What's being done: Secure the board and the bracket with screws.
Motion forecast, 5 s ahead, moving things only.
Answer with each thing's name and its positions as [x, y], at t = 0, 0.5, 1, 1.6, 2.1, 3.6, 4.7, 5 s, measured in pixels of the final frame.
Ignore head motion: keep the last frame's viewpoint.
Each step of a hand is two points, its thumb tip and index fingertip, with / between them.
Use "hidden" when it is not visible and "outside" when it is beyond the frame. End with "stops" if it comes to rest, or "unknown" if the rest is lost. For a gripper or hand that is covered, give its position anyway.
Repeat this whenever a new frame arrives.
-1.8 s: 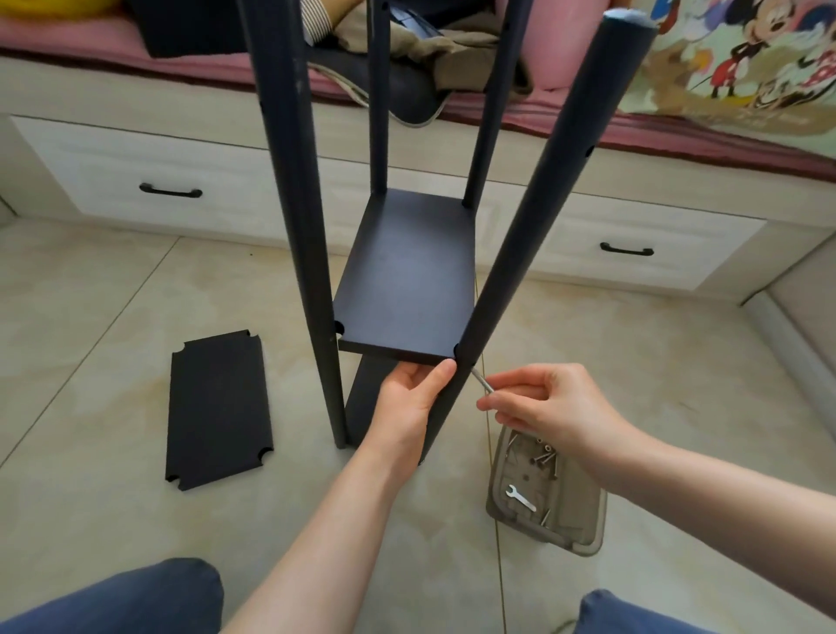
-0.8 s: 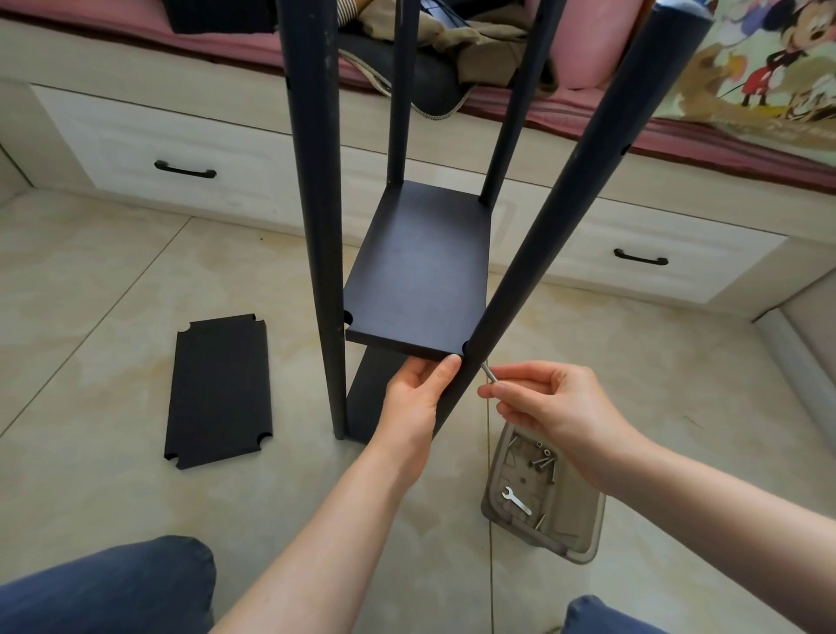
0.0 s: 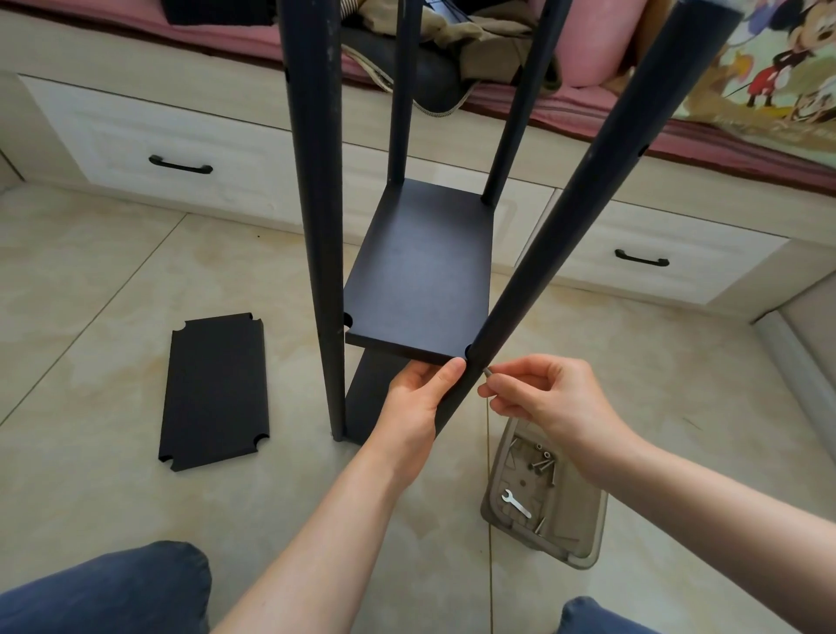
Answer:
right hand: [488, 377]/[486, 374] [485, 382]/[487, 373] [485, 386]/[491, 378] [484, 387]/[492, 377] [483, 390]/[494, 385] [484, 394]/[493, 386] [487, 373]/[482, 339] [488, 373]/[485, 341]

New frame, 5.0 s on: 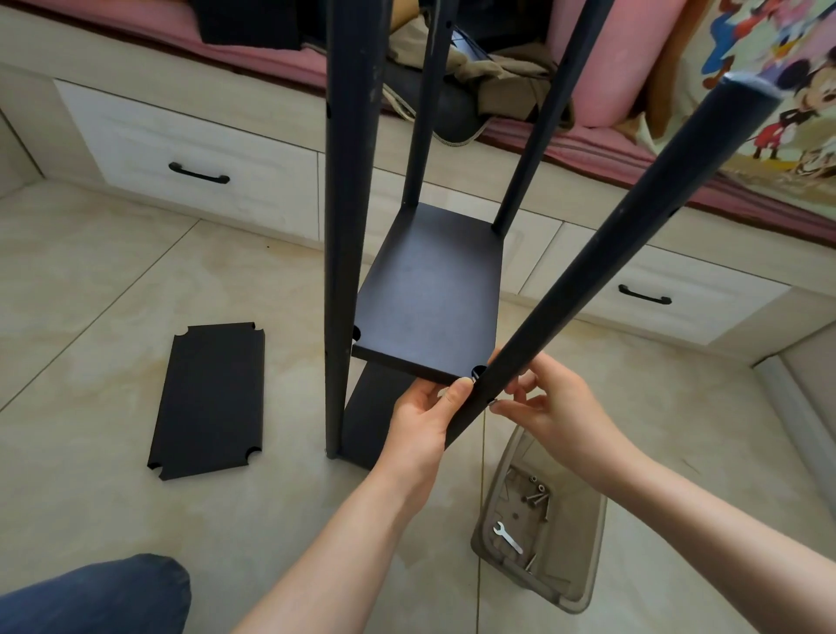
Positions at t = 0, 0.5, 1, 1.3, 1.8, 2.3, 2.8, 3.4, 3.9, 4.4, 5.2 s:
black metal shelf rack: [431, 290] [431, 292] [430, 295] [430, 293] [439, 287] [438, 288] [438, 287] [440, 293] [451, 298] stops
left hand: [471, 377]/[478, 369] [474, 378]/[464, 364] [470, 385]/[460, 365] [463, 392]/[464, 388] [497, 410]/[479, 371] [492, 401]/[476, 366] [486, 389]/[459, 342] [486, 387]/[458, 349] [489, 387]/[458, 357] stops
right hand: [489, 404]/[489, 372] [490, 397]/[485, 365] [485, 403]/[484, 365] [485, 403]/[485, 368] [496, 397]/[492, 374] [471, 347]/[456, 368] [476, 349]/[459, 365] [523, 497]/[519, 506] [498, 499]/[496, 485] [496, 507]/[493, 500] [498, 509]/[493, 507]

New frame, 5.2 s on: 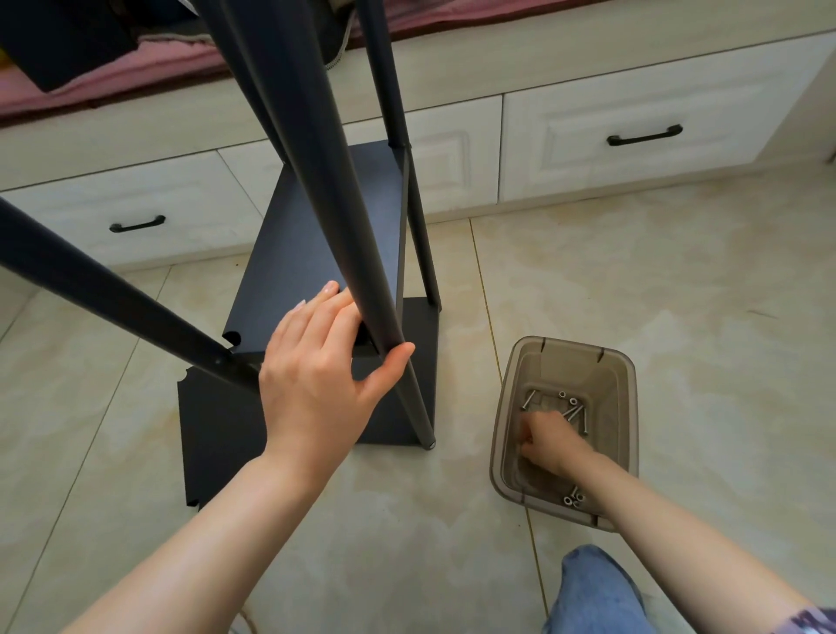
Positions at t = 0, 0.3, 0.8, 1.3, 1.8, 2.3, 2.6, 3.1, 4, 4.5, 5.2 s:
black metal shelf rack: [323, 248] [317, 248] [294, 247] [209, 226] [127, 263] [134, 339] [145, 376] [155, 395] [155, 405] [164, 401] [169, 399]
left hand: [401, 339]/[367, 310] [406, 343]/[370, 323] [401, 327]/[378, 298] [284, 304]/[273, 272] [140, 327]/[136, 295] [139, 417]/[138, 384] [155, 462]/[161, 431] [181, 477]/[169, 458] [176, 491]/[146, 486] [181, 485]/[200, 438] [183, 485]/[199, 442]
right hand: [527, 441]/[523, 440] [543, 429]/[545, 441] [467, 366]/[462, 381] [352, 316]/[349, 336] [270, 324]/[269, 344] [258, 361]/[260, 376] [250, 385]/[252, 399] [249, 401]/[249, 412] [250, 414]/[254, 425] [242, 426]/[256, 440] [231, 445]/[221, 447]

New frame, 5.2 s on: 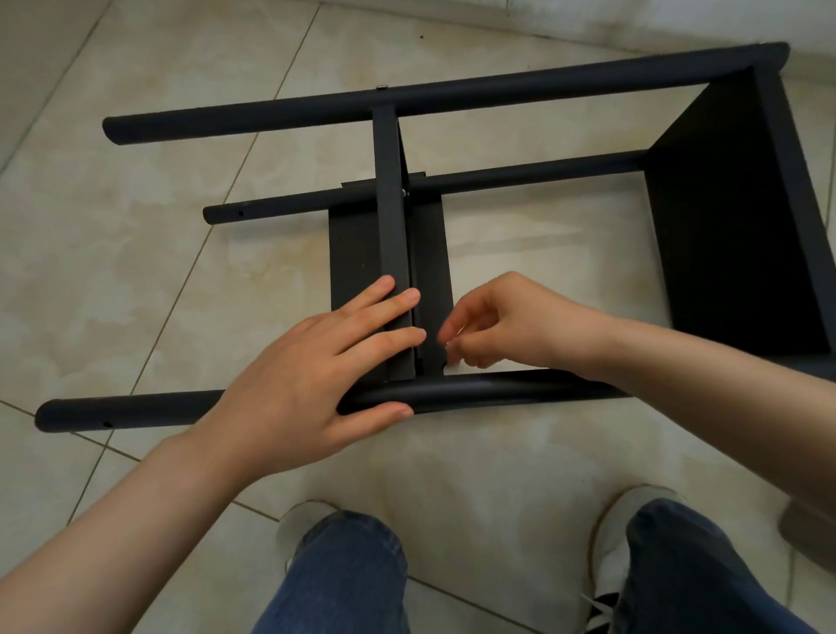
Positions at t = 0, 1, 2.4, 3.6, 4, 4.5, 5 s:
left hand: [411, 403]/[418, 330] [412, 404]/[420, 325] [415, 409]/[420, 340] [413, 410]/[421, 343] stops
right hand: [454, 347]/[442, 346] [405, 374]/[413, 382] [406, 375]/[411, 379] [403, 374]/[412, 377] [403, 375]/[410, 377] [407, 374]/[411, 375] [410, 374]/[414, 378]

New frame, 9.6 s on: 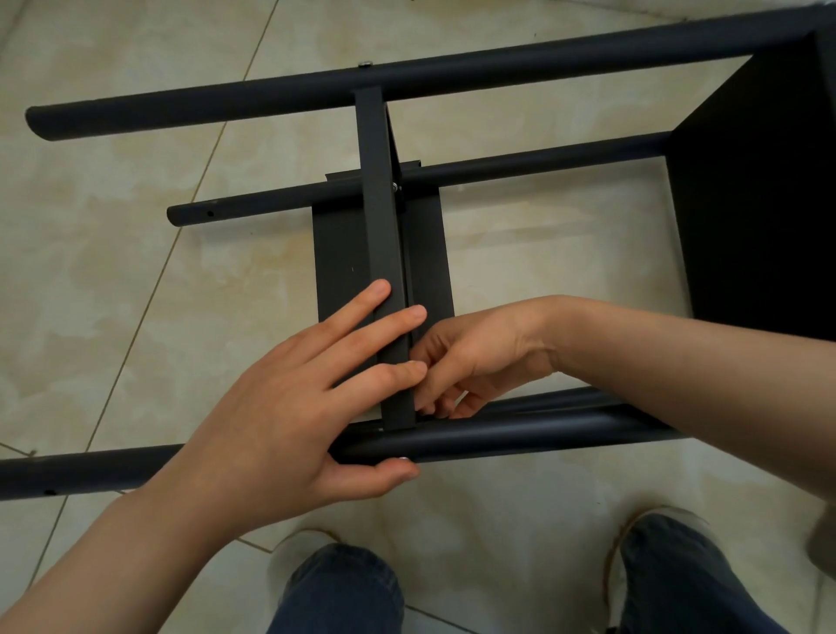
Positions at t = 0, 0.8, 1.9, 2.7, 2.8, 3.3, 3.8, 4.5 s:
black metal shelf rack: [385, 256] [386, 257] [390, 280] [407, 252] [406, 238] hidden hidden hidden
long silver screw: hidden hidden [403, 456] [427, 421] [433, 406] hidden hidden hidden
left hand: [421, 462]/[421, 375] [418, 460]/[419, 365] [306, 468]/[330, 454] [254, 413]/[253, 375] [234, 403]/[231, 361] unknown
right hand: [410, 411]/[419, 413] [415, 397]/[419, 418] [494, 433]/[467, 408] [551, 400]/[500, 375] [563, 384]/[507, 350] [825, 388]/[750, 283] unknown

